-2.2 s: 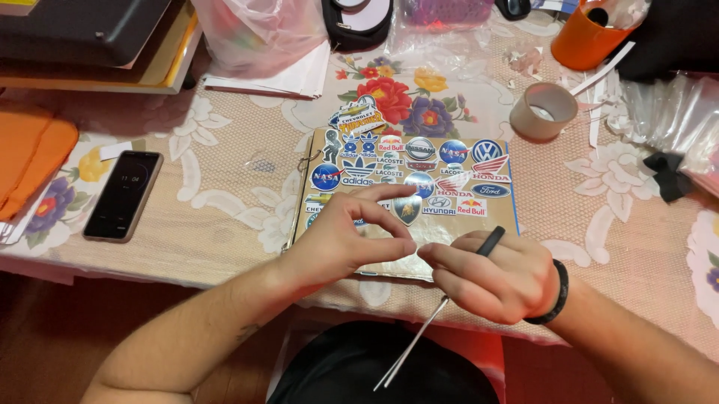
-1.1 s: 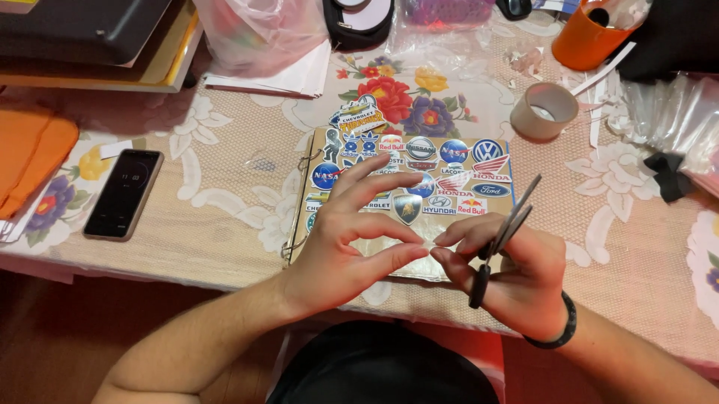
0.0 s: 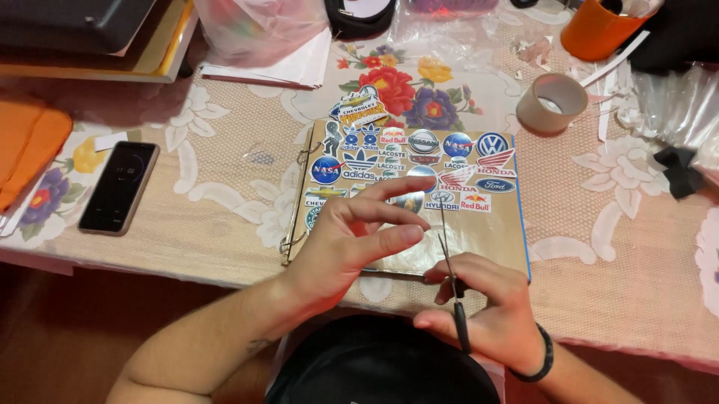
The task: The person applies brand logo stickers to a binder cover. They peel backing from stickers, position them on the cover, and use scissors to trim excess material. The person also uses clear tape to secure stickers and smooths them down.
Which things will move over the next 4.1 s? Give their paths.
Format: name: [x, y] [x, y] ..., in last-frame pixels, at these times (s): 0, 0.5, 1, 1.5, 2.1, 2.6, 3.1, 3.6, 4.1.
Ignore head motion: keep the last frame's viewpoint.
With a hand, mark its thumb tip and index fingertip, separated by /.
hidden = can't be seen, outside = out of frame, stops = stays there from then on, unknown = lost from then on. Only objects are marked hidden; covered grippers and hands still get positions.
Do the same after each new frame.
black-handled scissors: [452, 275] [441, 265] [440, 260] [468, 302] [459, 304] [579, 204] [555, 188] stops
Chevrolet logo sticker: [358, 104] [358, 104] [358, 104] [358, 104] [358, 104] [358, 104] [350, 91] [351, 105] [340, 93]
left hand: [419, 234]/[425, 226] [422, 231]/[427, 221] [418, 224]/[423, 217] [411, 239]/[403, 156] [416, 235]/[406, 165] [321, 109]/[286, 57] [322, 108]/[309, 83] [305, 107]/[307, 81] [327, 117]/[327, 85]
right hand: [417, 324]/[432, 283] [407, 307]/[421, 267] [409, 299]/[421, 264] [544, 345]/[454, 342] [526, 343]/[442, 337] [582, 235]/[593, 216] [371, 118]/[367, 110] [369, 109]/[370, 97] [364, 89]/[362, 91]

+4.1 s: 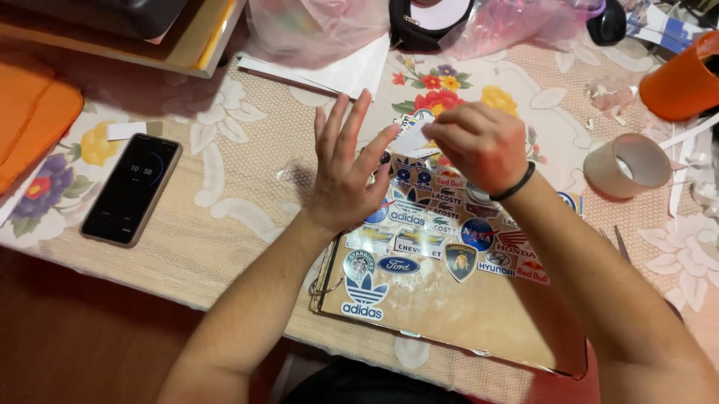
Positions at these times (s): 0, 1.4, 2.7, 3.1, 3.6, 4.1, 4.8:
Chevrolet logo sticker: [413, 139] [426, 176] [491, 297] [488, 295] [487, 294] [492, 289] [492, 289]
left hand: [386, 157]/[399, 127] [405, 172]/[420, 175] [403, 172]/[390, 137] [405, 173]/[393, 140] [409, 172]/[397, 142] [417, 219]/[425, 139] [457, 322]/[461, 212]
right hand: [433, 129]/[430, 130] [424, 183]/[426, 178] [500, 294]/[496, 279] [497, 292]/[501, 274] [492, 290]/[510, 271] [522, 265]/[541, 258] [504, 269]/[493, 257]

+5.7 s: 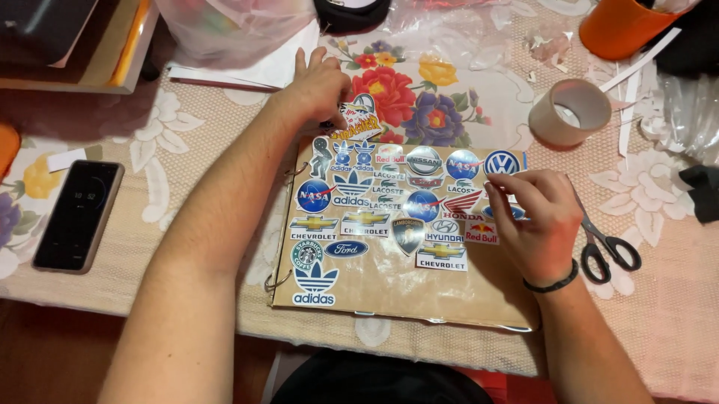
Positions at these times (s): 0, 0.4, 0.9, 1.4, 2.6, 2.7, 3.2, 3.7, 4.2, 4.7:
small Red Bull sticker: hidden hidden hidden hidden [416, 153] [442, 203] [439, 221] [433, 355] [430, 352] [422, 338]
larger Red Bull sticker: hidden hidden hidden hidden [411, 152] [436, 200] [439, 217] [446, 341] [448, 342] [437, 322]
pile of loose logo stickers: [355, 119] [354, 109] [355, 105] stops
left hand: [348, 129]/[344, 104] [350, 96]/[336, 85] [349, 109]/[350, 91] [351, 118]/[351, 98] [405, 137]/[400, 148] [426, 188]/[420, 191] [424, 216]/[419, 212] [431, 345]/[432, 325] [435, 343]/[441, 328] [423, 317]/[424, 302]
right hand: [493, 182]/[493, 178] [493, 183]/[493, 176] [493, 181]/[496, 175] [492, 181]/[494, 175] [471, 212]/[492, 173] [450, 229]/[475, 180] [452, 227]/[459, 196] [467, 345]/[446, 335] [473, 347]/[443, 341] [450, 322]/[432, 314]

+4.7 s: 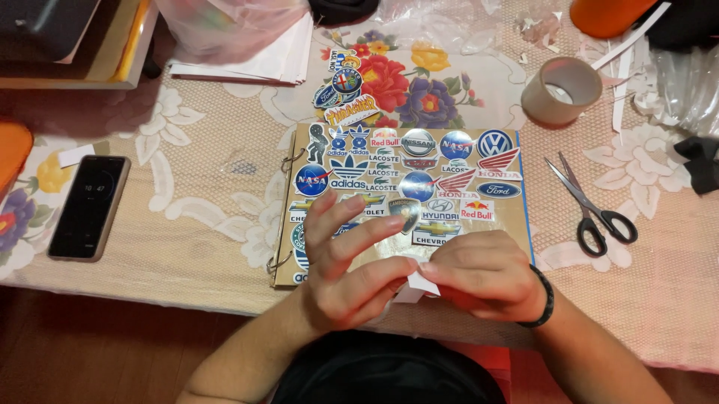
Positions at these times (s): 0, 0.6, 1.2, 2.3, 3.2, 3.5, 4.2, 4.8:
small Red Bull sticker: [406, 292] [375, 231] [387, 249] [379, 234] [379, 236] [376, 230] stops
larger Red Bull sticker: [424, 284] [450, 270] [438, 278] [417, 245] [409, 248] [429, 228] [410, 262] [383, 309]
left hand: [410, 279]/[411, 267] [367, 236]/[365, 231] [377, 246]/[375, 247] [361, 251]/[364, 219] [364, 259]/[375, 237] [358, 246]/[360, 216] [331, 284]/[301, 205] [334, 387]/[394, 281]
right hand: [436, 283]/[419, 277] [457, 255]/[443, 262] [409, 248]/[407, 232] [394, 227]/[397, 234] [391, 226]/[397, 223] [410, 192]/[412, 207] [407, 270]/[399, 260] [416, 316]/[395, 303]

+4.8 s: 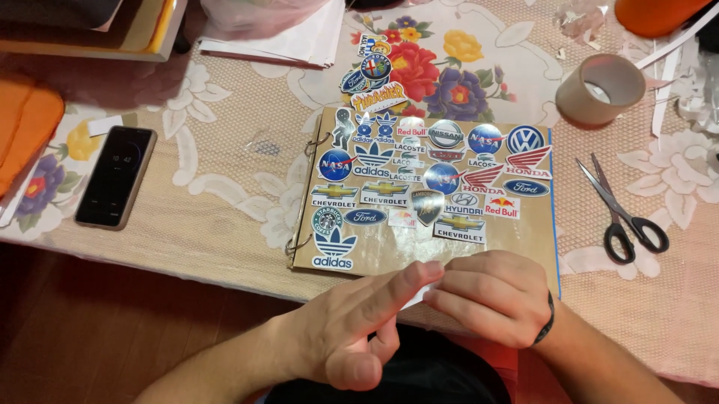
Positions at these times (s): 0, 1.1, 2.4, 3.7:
larger Red Bull sticker: [418, 296] [393, 238] hidden [381, 242]
left hand: [373, 369]/[432, 269] [339, 247]/[277, 199] [239, 262]/[285, 185] [363, 89]/[353, 72]
right hand: [451, 307]/[428, 292] [403, 238]/[404, 231] [367, 234]/[374, 218] [507, 162]/[512, 153]

